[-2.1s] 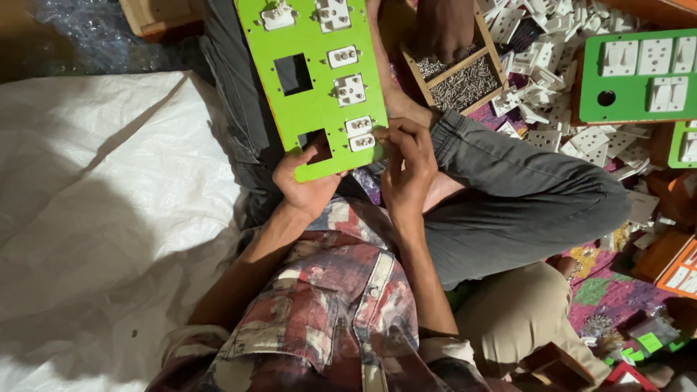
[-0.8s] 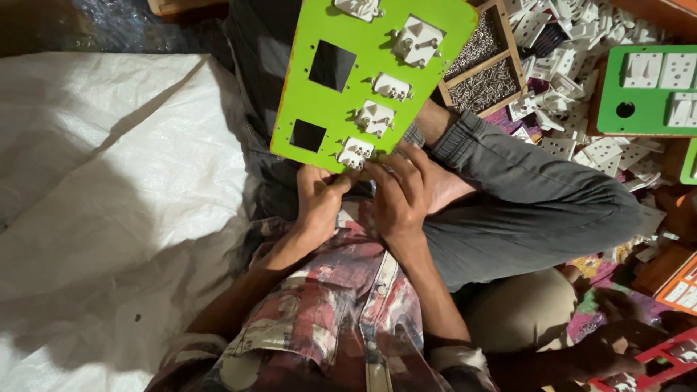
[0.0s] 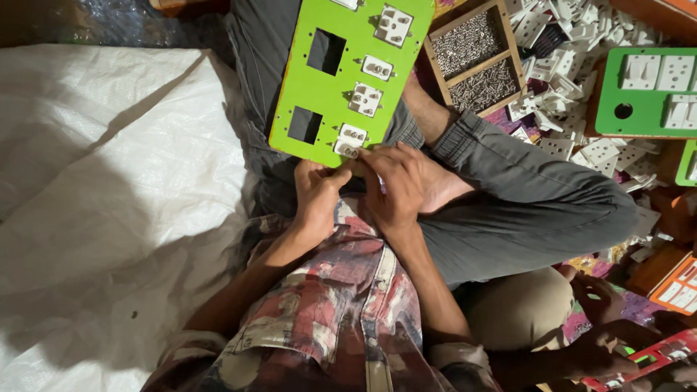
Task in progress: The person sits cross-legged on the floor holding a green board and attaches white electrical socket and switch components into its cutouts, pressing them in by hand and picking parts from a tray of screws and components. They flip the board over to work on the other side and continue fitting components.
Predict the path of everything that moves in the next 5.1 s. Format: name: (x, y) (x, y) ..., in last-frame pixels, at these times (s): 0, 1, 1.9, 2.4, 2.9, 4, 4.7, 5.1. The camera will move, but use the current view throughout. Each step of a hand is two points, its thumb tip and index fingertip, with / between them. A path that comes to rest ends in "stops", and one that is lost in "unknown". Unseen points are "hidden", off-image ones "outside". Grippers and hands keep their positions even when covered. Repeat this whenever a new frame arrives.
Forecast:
lime green switchboard panel with two square cutouts: (352, 57) (351, 59) (349, 62) (350, 59) (352, 57) (344, 75) (362, 87) (371, 105)
left hand: (350, 167)/(350, 151) (366, 162)/(363, 150) (366, 164)/(362, 148) (368, 162)/(363, 147) (370, 162)/(364, 149) (339, 154)/(327, 136) (325, 155)/(294, 144) (340, 164)/(315, 158)
right hand: (364, 163)/(366, 154) (392, 153)/(375, 146) (381, 158)/(382, 144) (473, 83)/(473, 74) (493, 94)/(501, 72) (452, 57)/(454, 47) (486, 56)/(483, 50) (366, 174)/(369, 166)

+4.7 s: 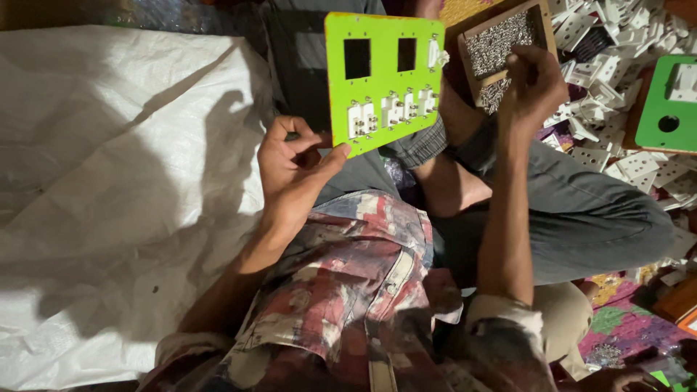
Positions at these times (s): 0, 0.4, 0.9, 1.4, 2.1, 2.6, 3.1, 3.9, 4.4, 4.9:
lime green switchboard panel with two square cutouts: (386, 81) (394, 101) (389, 105) (389, 103) (393, 105) (395, 106) (396, 106) (399, 108) (401, 110) (407, 109)
left hand: (343, 149)/(312, 136) (357, 160)/(332, 152) (355, 167)/(329, 159) (354, 165)/(324, 161) stops
right hand: (519, 56)/(518, 49) (383, 172)/(387, 164) (379, 170)/(384, 155) (368, 166)/(372, 155) (367, 167)/(374, 159) (366, 170)/(375, 160) (368, 166)/(374, 159) (363, 174)/(370, 165) (363, 176)/(380, 162) (360, 178)/(373, 162)

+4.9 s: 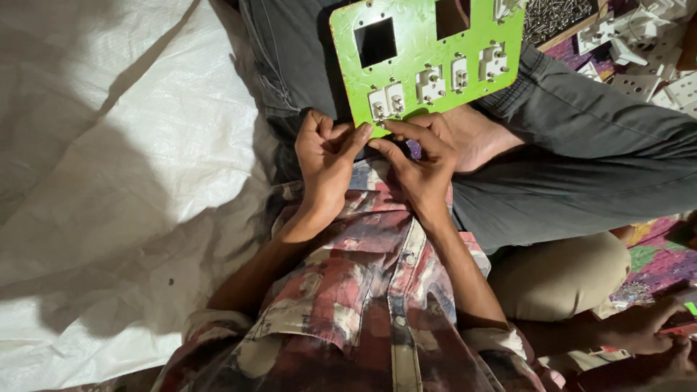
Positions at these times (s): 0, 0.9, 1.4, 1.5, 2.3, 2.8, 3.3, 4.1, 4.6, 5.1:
lime green switchboard panel with two square cutouts: (425, 54) (434, 67) (437, 63) (437, 66) (435, 88) (441, 55) (441, 36) (436, 22) (437, 18) (442, 26)
left hand: (365, 129)/(332, 134) (372, 133)/(338, 135) (374, 131)/(338, 136) (371, 132)/(340, 135) (374, 146)/(343, 149) (381, 120)/(346, 116) (378, 105)/(343, 99) (374, 86)/(342, 82) (373, 89)/(341, 90) (377, 88)/(347, 92)
right hand: (375, 144)/(389, 124) (395, 146)/(388, 133) (393, 144)/(400, 131) (394, 147)/(399, 132) (465, 142)/(469, 135) (436, 179)/(442, 159) (443, 169)/(443, 163) (431, 167)/(431, 163) (423, 166)/(426, 163) (421, 161)/(421, 158)

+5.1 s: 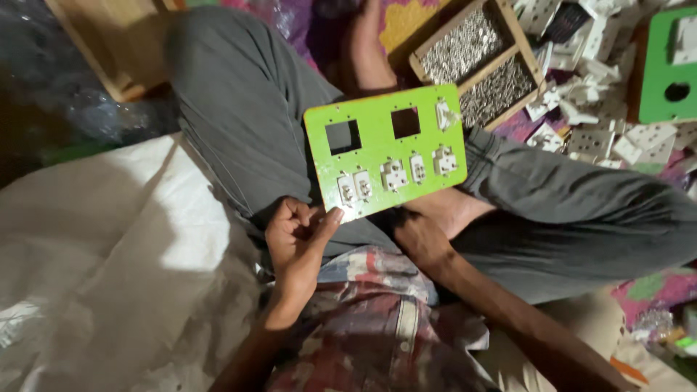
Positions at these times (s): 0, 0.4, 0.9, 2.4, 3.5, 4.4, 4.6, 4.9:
lime green switchboard panel with two square cutouts: (387, 150) (391, 159) (397, 172) (390, 172) (391, 183) (390, 192) (388, 195) (390, 206)
left hand: (336, 211)/(309, 221) (345, 221)/(320, 229) (359, 241)/(338, 247) (355, 234)/(336, 234) (355, 229)/(330, 232) (357, 238)/(331, 234) (359, 245)/(336, 238) (363, 267)/(360, 253)
right hand: (404, 235)/(403, 231) (476, 172)/(480, 165) (427, 216)/(424, 205) (364, 221)/(363, 212) (366, 241)/(364, 224) (375, 280)/(371, 272) (423, 284)/(421, 274) (511, 158)/(511, 147)

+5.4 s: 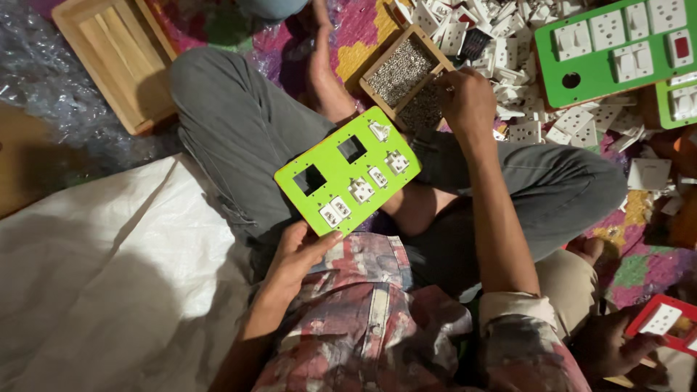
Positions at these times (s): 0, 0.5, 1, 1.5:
lime green switchboard panel with two square cutouts: (347, 174) (352, 169) (354, 171) (390, 168)
left hand: (336, 235)/(335, 231) (336, 228)/(335, 217) (326, 221)/(325, 211) (350, 214)/(349, 194)
right hand: (441, 90)/(435, 78) (422, 98)/(417, 91) (425, 96)/(423, 83) (460, 100)/(452, 99)

